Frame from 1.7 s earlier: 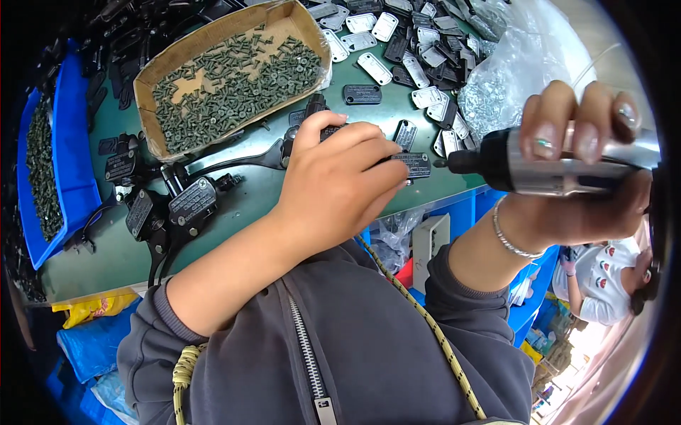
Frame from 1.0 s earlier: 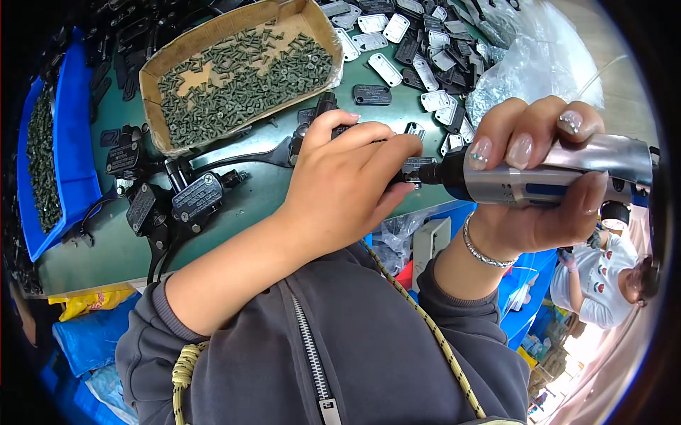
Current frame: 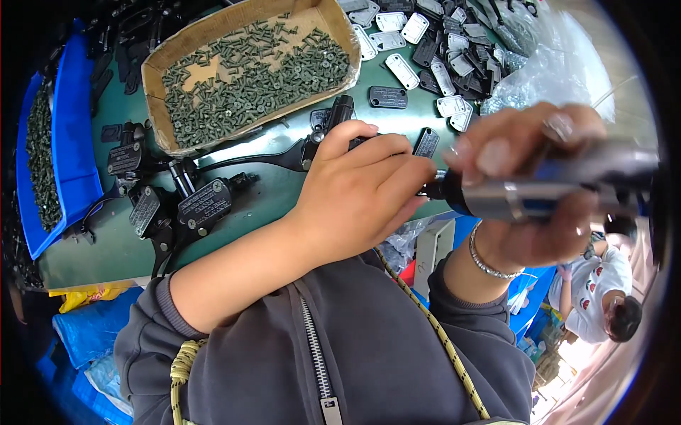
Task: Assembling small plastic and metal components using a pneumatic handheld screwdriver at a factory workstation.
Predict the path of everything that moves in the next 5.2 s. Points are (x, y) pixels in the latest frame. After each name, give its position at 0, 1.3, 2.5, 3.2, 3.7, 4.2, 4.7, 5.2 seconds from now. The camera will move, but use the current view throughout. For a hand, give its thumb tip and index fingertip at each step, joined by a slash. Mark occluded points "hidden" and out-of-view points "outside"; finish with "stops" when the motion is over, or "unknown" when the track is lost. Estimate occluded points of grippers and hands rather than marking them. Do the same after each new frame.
bunch of black brake lever assemblies: (181, 207) (181, 207) outside (179, 253) (139, 211) (136, 209) (172, 198) (132, 287)
left hand: (414, 200)/(428, 173) (304, 184)/(312, 127) (334, 312)/(367, 273) (176, 249)/(160, 226) (137, 229)/(121, 193) (149, 218)/(137, 196) (162, 220)/(154, 205) (144, 302)/(130, 294)
right hand: (607, 215)/(559, 121) (400, 210)/(420, 152) (476, 163)/(479, 138) (204, 196)/(166, 165) (131, 126)/(110, 107) (173, 130)/(151, 122) (230, 100)/(214, 81) (43, 151)/(48, 138)

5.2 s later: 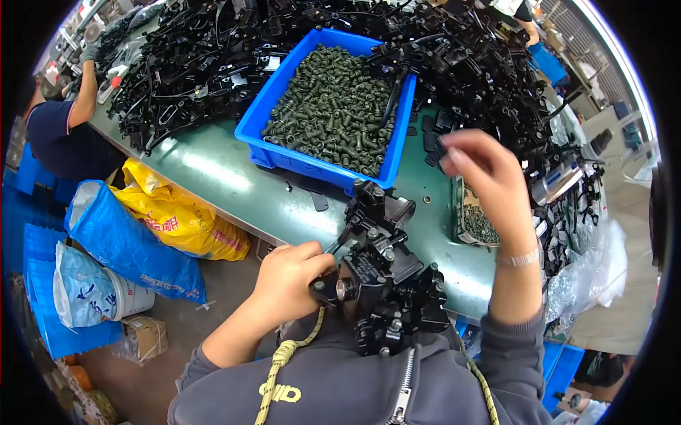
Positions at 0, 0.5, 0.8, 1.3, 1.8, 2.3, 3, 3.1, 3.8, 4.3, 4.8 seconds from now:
bunch of black brake lever assemblies: (383, 271) (258, 266) (226, 259) (227, 264) (239, 279) (241, 287) (249, 287) (249, 288) (246, 288) (243, 288) (223, 275)
olive-green banjo bolt: hidden hidden hidden (313, 100) (271, 194) (289, 202) (297, 207) (295, 208) (304, 221) (317, 247) (276, 220)
left hand: (321, 287)/(326, 272) (225, 270)/(224, 265) (214, 271)/(224, 261) (219, 256)/(227, 247) (230, 276)/(238, 267) (233, 287)/(243, 278) (246, 263)/(255, 255) (243, 261)/(254, 254) (251, 267)/(265, 260) (244, 306)/(256, 292) (242, 273)/(241, 253)
right hand: (456, 154)/(446, 145) (358, 72)/(344, 64) (359, 76)/(342, 70) (320, 104)/(314, 91) (288, 207)/(271, 186) (289, 217)/(282, 189) (296, 221)/(293, 196) (296, 221)/(293, 196) (305, 230)/(318, 213) (297, 185)/(316, 182) (350, 87)/(340, 81)

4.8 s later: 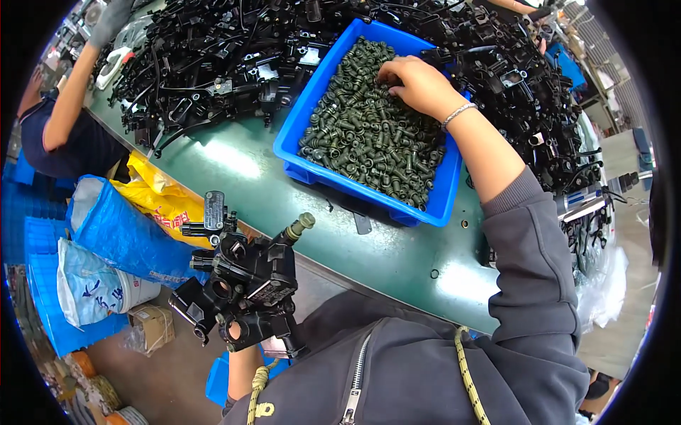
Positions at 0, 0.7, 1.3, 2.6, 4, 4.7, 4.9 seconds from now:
bunch of black brake lever assemblies: (243, 282) (240, 262) (255, 267) (271, 273) (246, 278) (231, 273) (234, 280)
olive-green banjo bolt: (300, 225) (290, 176) (326, 174) (334, 174) (298, 190) (273, 212) (285, 206)
olive-green banjo bolt: hidden (394, 95) (312, 280) (333, 284) (287, 321) (250, 336) (265, 322)
left hand: (265, 282)/(261, 258) (250, 262)/(232, 243) (255, 285)/(248, 263) (237, 297)/(241, 274) (293, 269)/(297, 244) (388, 218)/(396, 191) (380, 218)/(387, 191)
right hand: (391, 91)/(380, 83) (389, 96)/(386, 85) (330, 279)/(309, 270) (335, 297)/(336, 276) (380, 99)/(379, 92) (366, 119)/(361, 116) (366, 116)/(362, 110)

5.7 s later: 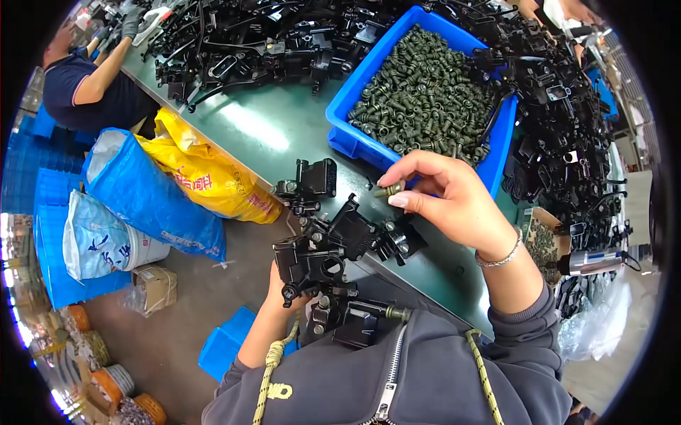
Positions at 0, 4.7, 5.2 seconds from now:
bunch of black brake lever assemblies: (332, 250) hidden (346, 282)
olive-green banjo bolt: (397, 313) hidden (380, 356)
olive-green banjo bolt: (388, 191) hidden (415, 254)
right hand: (397, 198)/(384, 181) (416, 87)/(424, 79) (420, 89)/(423, 75)

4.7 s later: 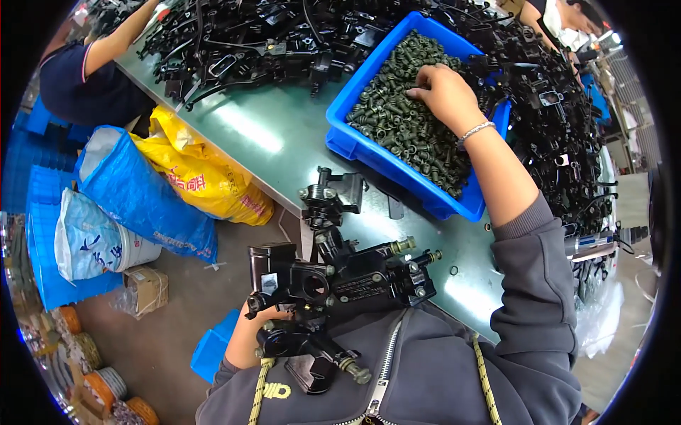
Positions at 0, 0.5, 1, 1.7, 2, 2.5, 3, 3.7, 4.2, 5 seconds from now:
bunch of black brake lever assemblies: hidden (342, 282) (344, 280) (373, 270) (378, 264) (384, 264) (374, 264) (376, 270) (368, 270) (306, 267)
olive-green banjo bolt: hidden (376, 356) (377, 347) (434, 320) (446, 308) (455, 307) (444, 313) (431, 319) (421, 324) (305, 322)
olive-green banjo bolt: hidden (411, 255) (411, 254) (427, 242) hidden hidden hidden (425, 252) (422, 255) (371, 249)
olive-green banjo bolt: hidden hidden (426, 88) (428, 124) (372, 250) hidden hidden (346, 283) (330, 292) (208, 261)
right hand: (414, 91)/(422, 82) (418, 92)/(421, 79) (423, 96)/(422, 81) (439, 125)/(421, 114) (382, 259)/(367, 235) (390, 270)/(353, 258) (369, 278)/(367, 245) (390, 84)/(397, 85) (385, 93)/(385, 83) (411, 91)/(405, 74)

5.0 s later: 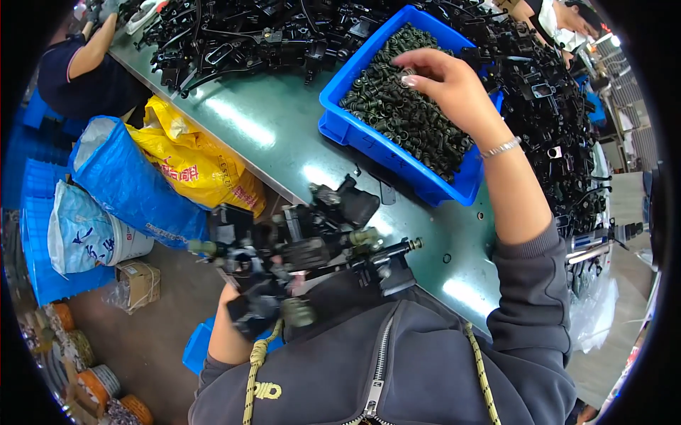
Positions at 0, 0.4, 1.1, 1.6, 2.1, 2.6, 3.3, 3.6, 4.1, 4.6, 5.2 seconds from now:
bunch of black brake lever assemblies: (298, 255) (266, 302) (274, 313) (276, 319) (283, 323) (302, 302) (392, 237) (456, 216) (531, 288) (614, 262) (610, 249)
olive-green banjo bolt: (297, 311) (248, 323) (239, 341) (248, 348) (267, 361) (312, 340) (419, 265) (487, 197) hidden hidden hidden
olive-green banjo bolt: (364, 237) (390, 377) (383, 408) (396, 399) (407, 403) (425, 387) (478, 343) hidden hidden hidden hidden
olive-green banjo bolt: (200, 248) (132, 326) (131, 316) (133, 318) (138, 329) (155, 309) (268, 171) (331, 115) hidden hidden hidden
olive-green banjo bolt: (409, 74) (385, 209) (409, 250) (408, 270) (415, 268) (433, 266) (482, 248) hidden hidden hidden hidden
left hand: (283, 265)/(285, 246) (227, 279)/(253, 280) (267, 292)/(293, 279) (294, 300)/(307, 277) (312, 306)/(312, 276) (311, 292)/(301, 257) (350, 281)/(390, 252) (423, 270)/(439, 259) (493, 320)/(508, 309) (587, 316)/(609, 289) (539, 243)/(552, 231)
right hand: (406, 79)/(401, 63) (390, 215)/(378, 201) (413, 256)/(416, 239) (411, 283)/(416, 259) (409, 286)/(417, 250) (435, 263)/(435, 245) (496, 242)/(485, 250) (459, 320)/(464, 280) (495, 310)/(521, 288) (611, 266)/(607, 263) (567, 229)/(573, 223)

